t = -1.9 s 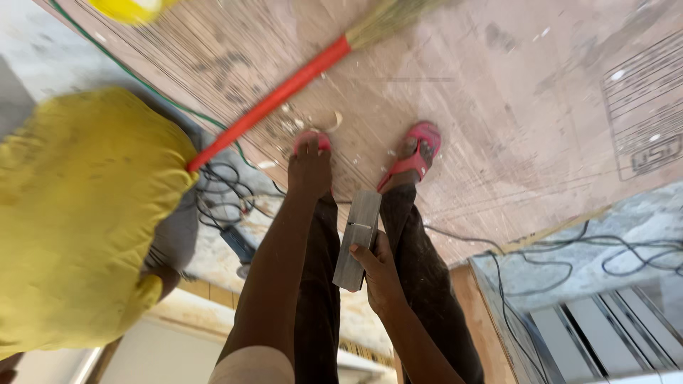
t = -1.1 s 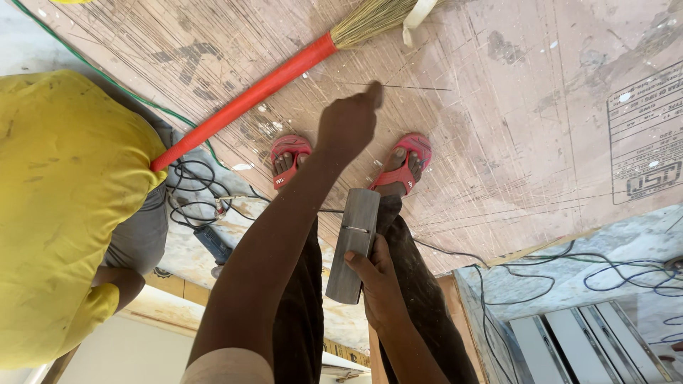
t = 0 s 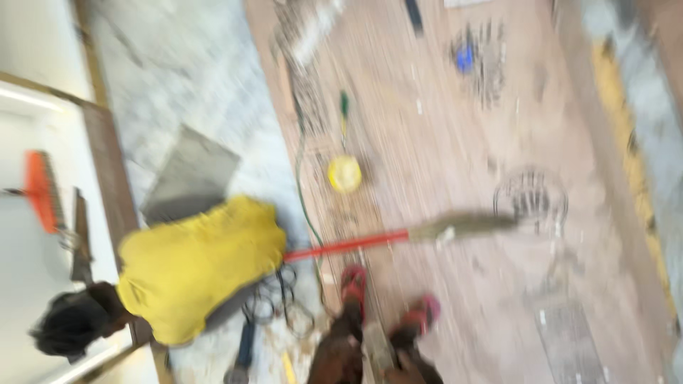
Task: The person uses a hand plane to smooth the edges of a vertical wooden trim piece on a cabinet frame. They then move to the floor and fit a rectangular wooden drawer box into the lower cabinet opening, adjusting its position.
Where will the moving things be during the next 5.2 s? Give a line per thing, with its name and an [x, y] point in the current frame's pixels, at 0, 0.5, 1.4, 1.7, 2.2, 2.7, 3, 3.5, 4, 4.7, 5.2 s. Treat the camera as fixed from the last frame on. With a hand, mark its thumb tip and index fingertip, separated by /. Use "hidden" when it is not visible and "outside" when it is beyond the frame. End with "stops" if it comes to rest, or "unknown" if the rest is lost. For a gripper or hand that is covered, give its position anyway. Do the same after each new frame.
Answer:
red and black metal hand plane: [378, 350] [307, 311] [79, 42] outside outside outside outside outside outside outside outside
left hand: [353, 331]/[355, 343] [307, 314]/[322, 308] outside/[67, 37] outside outside outside outside outside outside outside outside
right hand: [383, 348]/[383, 339] [312, 335]/[308, 313] [126, 57]/[127, 41] outside outside outside outside outside outside outside outside

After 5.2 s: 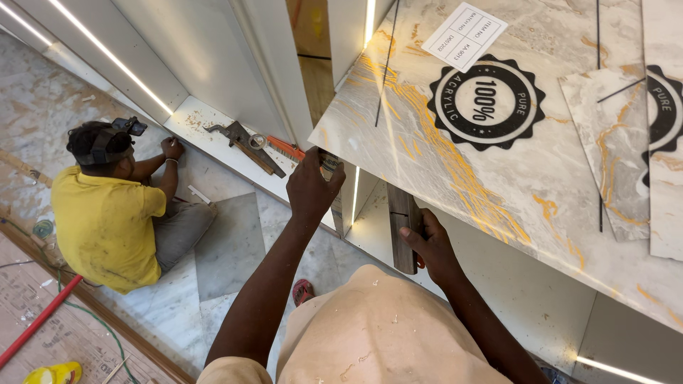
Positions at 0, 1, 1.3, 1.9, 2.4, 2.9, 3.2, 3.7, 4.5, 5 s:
red and black metal hand plane: [404, 227] [341, 176] [341, 181] [338, 165] [347, 169] [343, 167] [341, 185] [347, 164] [343, 183] [348, 172]
left hand: [341, 167]/[319, 152] [346, 189]/[313, 169] [343, 197]/[328, 198] [321, 178]/[320, 181] [361, 192]/[367, 182] [361, 183]/[363, 176] [357, 195]/[359, 197] [353, 186]/[361, 179] [356, 194]/[360, 191] [359, 187]/[364, 182]
right hand: [402, 229]/[406, 225] [337, 185]/[352, 157] [333, 194]/[340, 176] [328, 167]/[349, 166] [321, 177]/[343, 160] [342, 159]/[358, 153] [341, 173]/[351, 170] [356, 159]/[361, 157] [348, 171]/[354, 162] [355, 165]/[361, 157]

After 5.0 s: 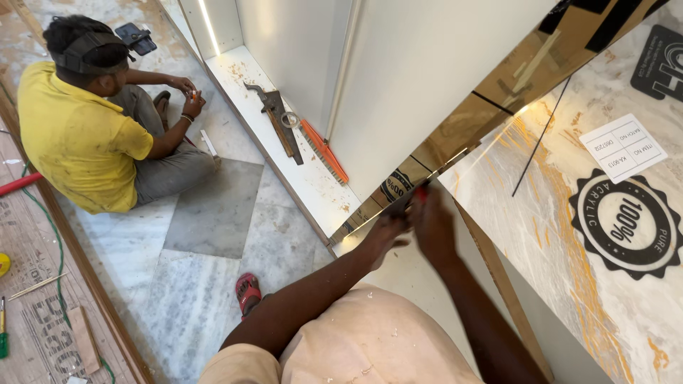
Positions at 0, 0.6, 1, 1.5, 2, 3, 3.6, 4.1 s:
red and black metal hand plane: [403, 202] [393, 209] [401, 205] [407, 203] [411, 193] [408, 201] [399, 216] [404, 205]
left hand: [408, 221]/[410, 217] [400, 227]/[401, 219] [410, 222]/[417, 216] [417, 215]/[422, 220] [420, 214]/[424, 212] [421, 219]/[423, 218] [408, 231]/[411, 226] [411, 224]/[416, 224]
right hand: [417, 200]/[424, 195] [405, 205]/[413, 200] [419, 200]/[420, 197] [427, 198]/[433, 187] [427, 200]/[433, 191] [427, 197]/[438, 191] [410, 204]/[420, 197] [418, 198]/[427, 191]

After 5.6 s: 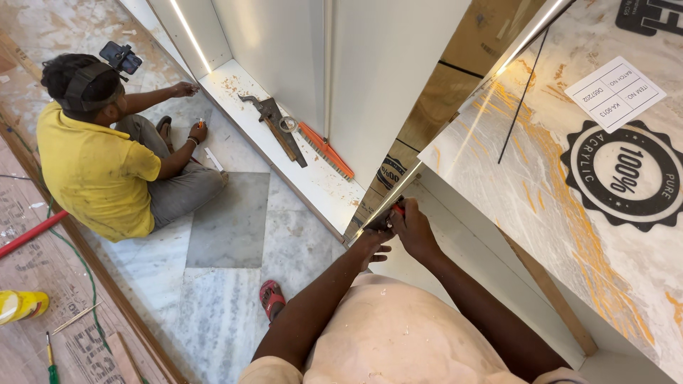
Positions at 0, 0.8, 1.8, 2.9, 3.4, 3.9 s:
red and black metal hand plane: [384, 215] [397, 196] [398, 194] [373, 254] [381, 250] [429, 249]
left hand: [394, 230]/[390, 231] [406, 213]/[405, 210] [406, 214]/[407, 219] [364, 191]/[370, 160] [386, 205]/[373, 162] [398, 191]/[380, 173]
right hand: [393, 211]/[401, 211] [404, 190]/[413, 185] [410, 186]/[411, 184] [387, 249]/[394, 250] [393, 245]/[403, 245] [431, 246]/[439, 248]

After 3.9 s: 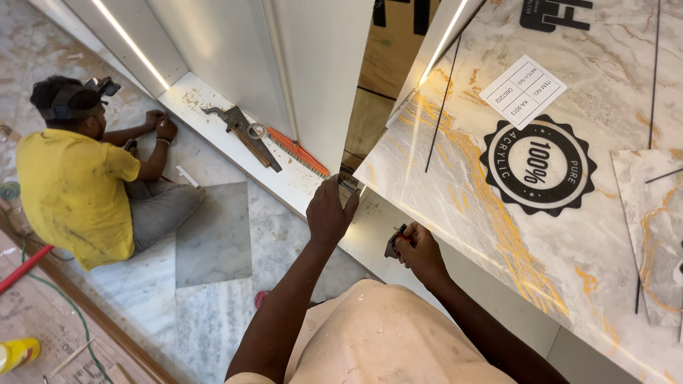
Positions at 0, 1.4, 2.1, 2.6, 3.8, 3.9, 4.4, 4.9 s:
red and black metal hand plane: [396, 242] [363, 191] [367, 181] [367, 185] [367, 187] [368, 183] [296, 191] [295, 171]
left hand: [358, 194]/[339, 178] [371, 213]/[375, 209] [383, 207]/[382, 208] [381, 202]/[382, 203] [376, 218]/[376, 207] [379, 222]/[379, 208] [302, 214]/[309, 200] [298, 194]/[297, 183]
right hand: [397, 239]/[405, 241] [367, 180]/[367, 192] [375, 177]/[374, 191] [377, 179]/[376, 187] [379, 185]/[372, 191] [380, 192]/[378, 193] [288, 207]/[301, 192] [276, 186]/[286, 164]

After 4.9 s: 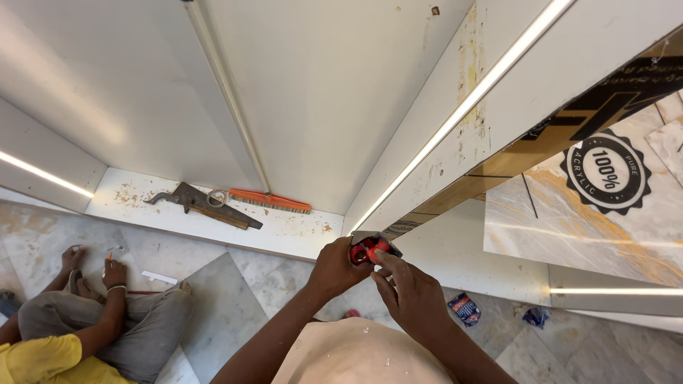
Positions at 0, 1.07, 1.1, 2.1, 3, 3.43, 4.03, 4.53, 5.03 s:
red and black metal hand plane: [369, 250] [379, 208] [379, 206] [427, 169] [446, 142] [510, 96] [540, 66] hidden hidden
left hand: [372, 266]/[360, 254] [362, 226]/[357, 221] [363, 224]/[357, 220] [396, 205]/[384, 193] [419, 195]/[404, 177] [465, 168]/[436, 141] [498, 156]/[548, 53] unknown
right hand: [376, 277]/[382, 254] [364, 201]/[380, 182] [364, 199]/[379, 182] [419, 138]/[440, 120] [436, 106]/[471, 76] [510, 32]/outside outside unknown

